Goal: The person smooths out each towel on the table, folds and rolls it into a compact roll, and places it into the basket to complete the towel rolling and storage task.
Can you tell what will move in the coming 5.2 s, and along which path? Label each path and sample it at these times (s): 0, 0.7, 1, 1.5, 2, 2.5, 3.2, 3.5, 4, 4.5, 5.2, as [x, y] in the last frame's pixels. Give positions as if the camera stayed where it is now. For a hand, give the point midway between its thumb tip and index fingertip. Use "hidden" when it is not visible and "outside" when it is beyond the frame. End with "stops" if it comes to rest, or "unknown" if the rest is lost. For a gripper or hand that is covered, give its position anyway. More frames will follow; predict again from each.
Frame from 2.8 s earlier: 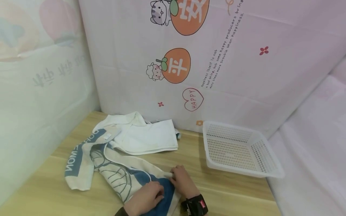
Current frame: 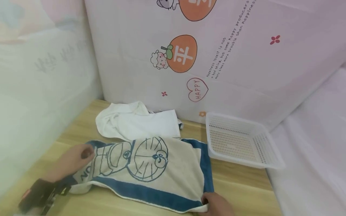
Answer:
blue and beige Doraemon towel: [145, 169] [144, 169] [143, 171] [139, 167] [140, 169] [139, 167] [138, 164] stops
left hand: [100, 156] [107, 147] [105, 149] [80, 119] [106, 127] [118, 130] [106, 122] [88, 137] [65, 161] [59, 164] [49, 169]
right hand: [203, 209] [194, 173] [196, 175] [199, 179] [197, 174] [197, 152] [196, 145] [189, 154] [189, 150] stops

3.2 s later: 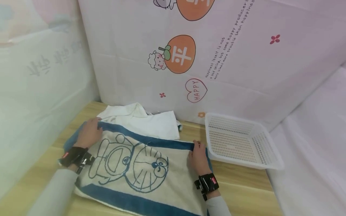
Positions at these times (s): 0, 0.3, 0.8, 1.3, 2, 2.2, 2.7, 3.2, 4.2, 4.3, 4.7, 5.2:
blue and beige Doraemon towel: [136, 167] [137, 167] [136, 167] [137, 167] [135, 167] [135, 166] [135, 166] [132, 162] stops
left hand: [103, 124] [85, 141] [62, 165] [55, 168] [45, 174] [72, 147] [105, 121] [101, 117] stops
right hand: [195, 147] [188, 156] [188, 151] [188, 151] [189, 151] [192, 148] [191, 142] [190, 139] [193, 142] [194, 140] [198, 142] [197, 141]

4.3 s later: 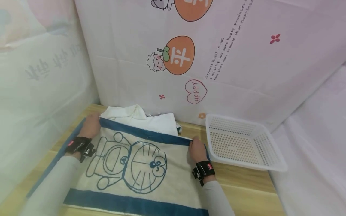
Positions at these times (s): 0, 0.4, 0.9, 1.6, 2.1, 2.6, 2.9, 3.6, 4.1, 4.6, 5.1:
blue and beige Doraemon towel: [132, 164] [132, 164] [131, 164] [132, 164] [132, 163] [132, 155] [133, 148] [127, 161] [127, 163] [128, 162] [129, 158]
left hand: [103, 118] [104, 119] [101, 119] [92, 121] [82, 115] [81, 103] [75, 100] [53, 144] [50, 161] [69, 165] [80, 166]
right hand: [194, 142] [198, 143] [198, 143] [192, 142] [201, 147] [209, 134] [208, 128] [213, 167] [214, 191] [199, 187] [193, 185]

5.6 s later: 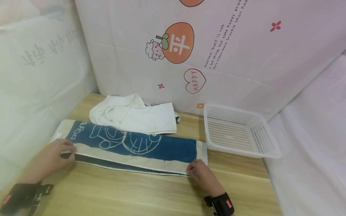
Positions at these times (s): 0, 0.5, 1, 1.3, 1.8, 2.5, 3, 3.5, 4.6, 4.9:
blue and beige Doraemon towel: [128, 148] [128, 149] [128, 150] [128, 151] [128, 151] [127, 150] [145, 154] [158, 156] [171, 159] [170, 160]
left hand: [78, 158] [75, 162] [65, 147] [57, 148] [59, 144] [74, 98] [144, 111] [185, 168] [153, 160] [153, 162]
right hand: [191, 172] [192, 177] [193, 173] [193, 170] [193, 169] [187, 167] [188, 152] [184, 162] [205, 157] [205, 162]

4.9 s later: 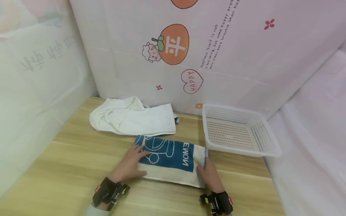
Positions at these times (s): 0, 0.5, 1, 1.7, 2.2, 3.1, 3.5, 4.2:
blue and beige Doraemon towel: [169, 161] [169, 160] [169, 163] [170, 163] [167, 165] [166, 160] [172, 158] [177, 155]
left hand: [152, 163] [140, 162] [135, 161] [149, 161] [142, 163] [146, 165] [157, 177] [168, 181]
right hand: [204, 162] [205, 162] [209, 167] [199, 171] [203, 166] [188, 147] [185, 138] [183, 169]

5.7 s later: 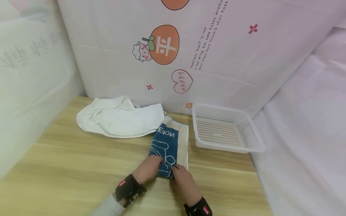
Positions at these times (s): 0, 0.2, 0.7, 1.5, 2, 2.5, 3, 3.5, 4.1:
blue and beige Doraemon towel: [170, 149] [170, 148] [170, 152] [170, 153] [169, 156] [170, 160] stops
left hand: [164, 165] [167, 167] [164, 168] [167, 167] [168, 163] [168, 165] [168, 159] [170, 162] [174, 153]
right hand: [176, 175] [176, 171] [176, 168] [175, 165] [176, 168] [175, 162] [176, 167] [174, 158] [177, 164]

